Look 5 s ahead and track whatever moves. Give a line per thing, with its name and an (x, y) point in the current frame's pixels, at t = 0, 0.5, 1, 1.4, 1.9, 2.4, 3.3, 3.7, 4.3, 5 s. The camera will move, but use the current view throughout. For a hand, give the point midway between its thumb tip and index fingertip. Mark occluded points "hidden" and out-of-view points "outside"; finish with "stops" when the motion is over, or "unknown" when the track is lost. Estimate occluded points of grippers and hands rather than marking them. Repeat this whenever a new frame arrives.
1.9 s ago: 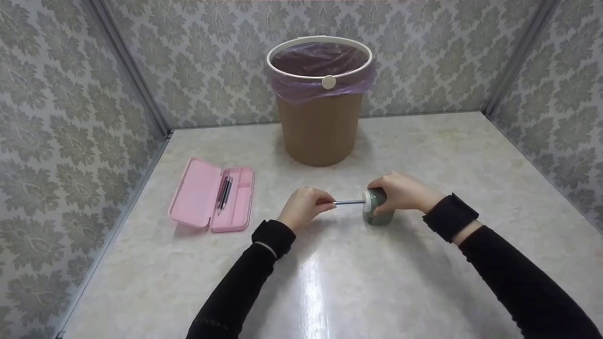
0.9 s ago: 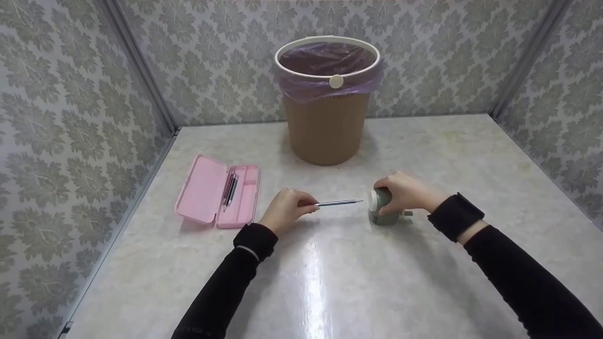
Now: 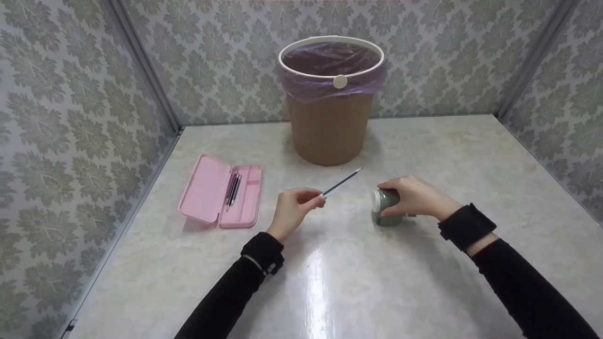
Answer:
teal pencil: (340, 183) (347, 176) (356, 175) (355, 177) (346, 190) (340, 206) (335, 205) (327, 197) (326, 196) (310, 196)
left hand: (319, 195) (329, 192) (339, 194) (340, 197) (331, 196) (331, 204) (321, 206) (312, 199) (311, 198) (288, 199)
right hand: (373, 199) (355, 188) (340, 187) (339, 188) (341, 199) (346, 209) (339, 204) (343, 188) (325, 195) (307, 189)

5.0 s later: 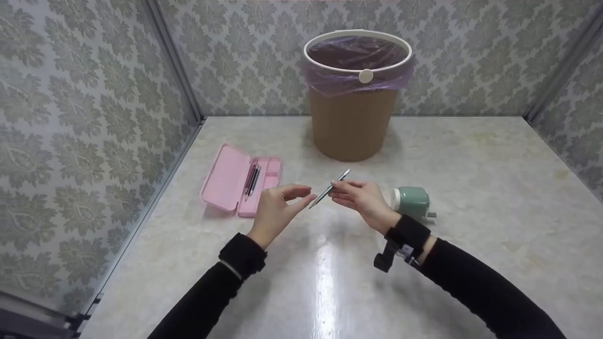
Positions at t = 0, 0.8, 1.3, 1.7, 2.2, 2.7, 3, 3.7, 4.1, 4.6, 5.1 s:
teal pencil: (329, 189) (277, 187) (263, 183) (256, 184) (257, 184) (262, 186) hidden hidden hidden hidden (267, 184)
left hand: (307, 191) (200, 173) (203, 182) (202, 183) (203, 184) (211, 187) (215, 187) stops
right hand: (326, 182) (270, 183) (258, 178) (253, 180) (253, 176) (258, 168) (256, 165) (256, 167) (257, 167) (256, 177) (273, 189)

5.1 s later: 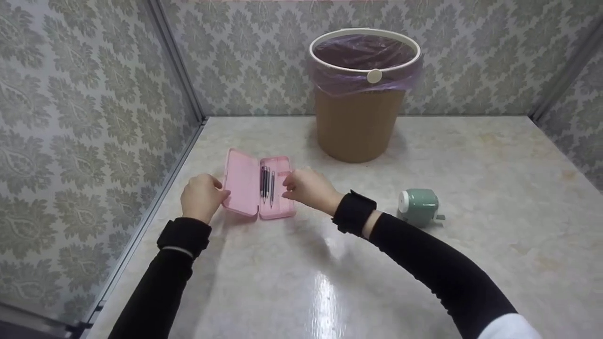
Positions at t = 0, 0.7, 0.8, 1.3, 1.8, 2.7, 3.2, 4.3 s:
green pencil sharpener: (418, 206) (418, 206) (418, 206) (418, 208) (418, 207) (386, 204) (385, 203) (376, 207)
left hand: (220, 188) (296, 192) (310, 198) (335, 215) (343, 216) (373, 209) (375, 204) (366, 212)
right hand: (280, 192) (352, 188) (364, 190) (403, 198) (405, 201) (382, 199) stops

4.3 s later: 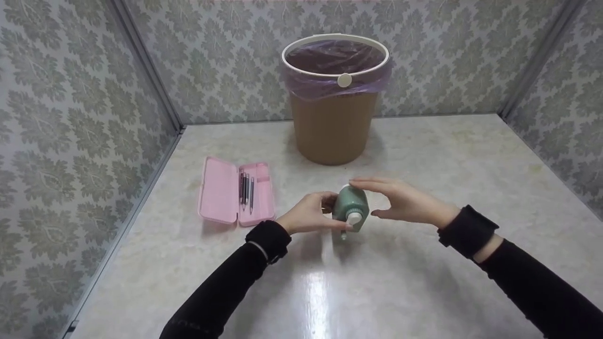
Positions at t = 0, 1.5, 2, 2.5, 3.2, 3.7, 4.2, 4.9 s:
right hand: (357, 198) (346, 214) (344, 214) (349, 216) (349, 226) stops

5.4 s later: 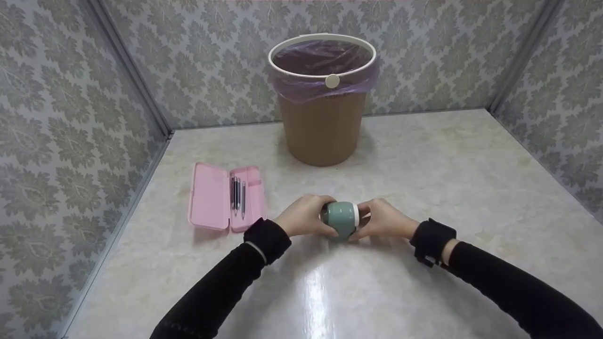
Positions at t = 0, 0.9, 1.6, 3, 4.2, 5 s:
clear shavings drawer: (361, 224) (362, 226) (374, 227) (392, 64) (350, 49) hidden
right hand: (343, 229) (351, 227) (374, 228) (391, 69) (356, 36) (337, 46)

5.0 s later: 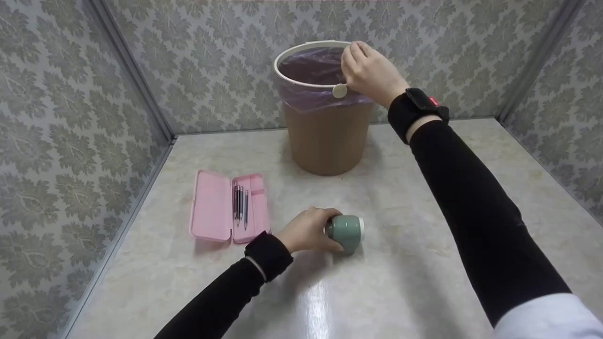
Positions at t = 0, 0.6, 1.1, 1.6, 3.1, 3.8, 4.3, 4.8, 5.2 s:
clear shavings drawer: hidden hidden (352, 61) (369, 59) (388, 149) (383, 224) (373, 238) (367, 237) (365, 239)
right hand: (345, 55) (342, 59) (358, 50) (375, 55) (389, 153) (384, 224) (374, 238) (364, 239) (358, 240)

